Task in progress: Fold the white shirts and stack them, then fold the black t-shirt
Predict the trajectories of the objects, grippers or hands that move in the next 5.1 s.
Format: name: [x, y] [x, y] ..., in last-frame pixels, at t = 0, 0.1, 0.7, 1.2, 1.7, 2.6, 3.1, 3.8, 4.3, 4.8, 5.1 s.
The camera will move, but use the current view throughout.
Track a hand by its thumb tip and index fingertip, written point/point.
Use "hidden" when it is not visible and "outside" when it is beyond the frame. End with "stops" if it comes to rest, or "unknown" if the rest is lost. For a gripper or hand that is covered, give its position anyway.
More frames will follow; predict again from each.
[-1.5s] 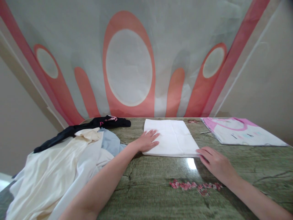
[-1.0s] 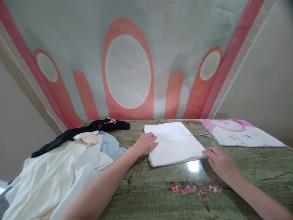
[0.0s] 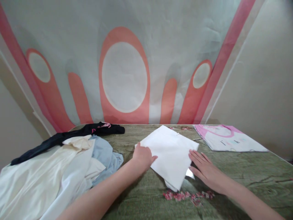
white buttoned shirt: [169, 152] [171, 154] [178, 158] [179, 156] [180, 156] [180, 153] [178, 153] [178, 153] [178, 153] [177, 153] [177, 150]
left hand: [157, 157]/[148, 154] [160, 166]/[151, 161] [159, 161]/[161, 159] [145, 145]/[147, 139] [147, 143]/[148, 139] [145, 140]/[148, 140] [176, 174]/[181, 162] [178, 195]/[183, 189] [185, 194]/[189, 189] [185, 194]/[191, 181] [185, 178]/[193, 174]
right hand: [191, 169]/[188, 155] [191, 161]/[188, 149] [174, 140]/[172, 134] [180, 205]/[168, 179] [189, 182]/[182, 180] [190, 189]/[182, 183] [194, 169]/[188, 155] [204, 173]/[196, 163] [221, 171]/[202, 159] [213, 162]/[199, 156] [212, 159]/[201, 154]

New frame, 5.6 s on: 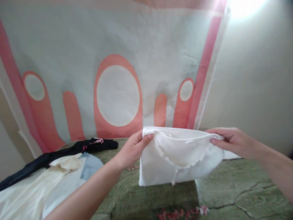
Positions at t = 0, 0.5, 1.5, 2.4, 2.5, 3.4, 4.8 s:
white buttoned shirt: [179, 159] [163, 184] [166, 166] [167, 164] [168, 164] [167, 164] [165, 165]
left hand: [152, 137]/[157, 137] [153, 147]/[153, 150] [142, 149]/[140, 143] [141, 157]/[142, 156] [142, 152]/[142, 151] [145, 165]/[143, 157] [159, 169]/[160, 159]
right hand: [211, 143]/[201, 136] [183, 158]/[180, 159] [174, 142]/[173, 138] [176, 150]/[175, 147] [178, 147]/[176, 145] unknown

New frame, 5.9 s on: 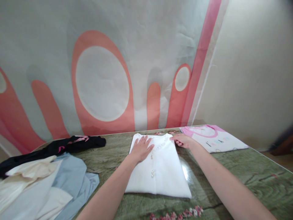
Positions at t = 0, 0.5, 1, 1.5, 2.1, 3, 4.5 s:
white buttoned shirt: [157, 164] [156, 164] [157, 164] [156, 164] [156, 163] [154, 164] [159, 157]
left hand: [153, 146]/[152, 139] [156, 148]/[155, 140] [166, 150]/[165, 142] [168, 148]/[168, 140] [169, 151]/[168, 142] [143, 142]/[146, 138] [136, 157]/[135, 152]
right hand: [170, 139]/[174, 139] [173, 137]/[176, 140] [171, 137]/[174, 140] [173, 137]/[174, 138] [175, 140]/[177, 143] [173, 142]/[172, 136] [150, 150]/[149, 145]

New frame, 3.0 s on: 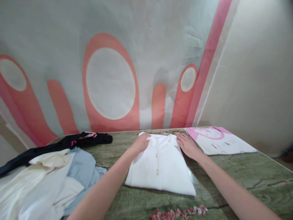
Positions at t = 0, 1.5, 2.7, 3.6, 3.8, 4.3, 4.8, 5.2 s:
white buttoned shirt: [158, 162] [164, 155] [162, 155] [164, 154] [165, 153] [164, 154] [159, 153] [159, 152]
left hand: [148, 140]/[151, 137] [141, 154]/[140, 149] [147, 156]/[151, 150] [171, 200]/[174, 177] [170, 200]/[173, 177] [177, 209]/[180, 183] [152, 202]/[163, 185] [171, 194]/[173, 172]
right hand: [178, 141]/[176, 136] [154, 148]/[153, 143] [160, 142]/[157, 137] [182, 193]/[174, 170] [189, 193]/[180, 170] [199, 194]/[194, 171] [198, 186]/[188, 167] outside/[174, 188]

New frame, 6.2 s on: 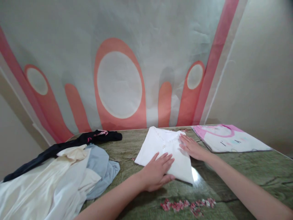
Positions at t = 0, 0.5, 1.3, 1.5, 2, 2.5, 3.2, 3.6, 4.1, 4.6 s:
white buttoned shirt: [165, 151] [165, 151] [170, 168] stops
left hand: [174, 176]/[174, 160] [161, 163]/[157, 150] [162, 153]/[161, 142] [163, 153]/[161, 143] [165, 149]/[163, 141] [165, 149]/[163, 141] [164, 147]/[163, 140] [148, 138]/[149, 135] [150, 139]/[148, 138] [149, 139]/[149, 135]
right hand: [180, 145]/[179, 137] [167, 167]/[165, 151] [169, 160]/[164, 148] [168, 156]/[164, 147] [169, 143]/[163, 140] [170, 142]/[163, 139] [169, 150]/[163, 143] [179, 142]/[175, 136] [181, 139]/[178, 136] [179, 139]/[178, 134]

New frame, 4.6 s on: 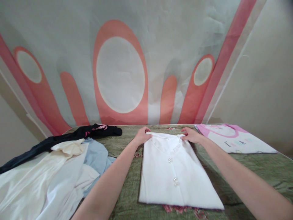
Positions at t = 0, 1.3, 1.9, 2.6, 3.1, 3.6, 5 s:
white buttoned shirt: [173, 167] [169, 148] [167, 140] [167, 142] [167, 143] [166, 142] [171, 155]
right hand: [181, 137]/[181, 132] [176, 150]/[173, 140] [177, 156]/[172, 145] [181, 164]/[177, 156] [178, 167]/[172, 165] [184, 159]/[179, 150] [189, 154]/[186, 150]

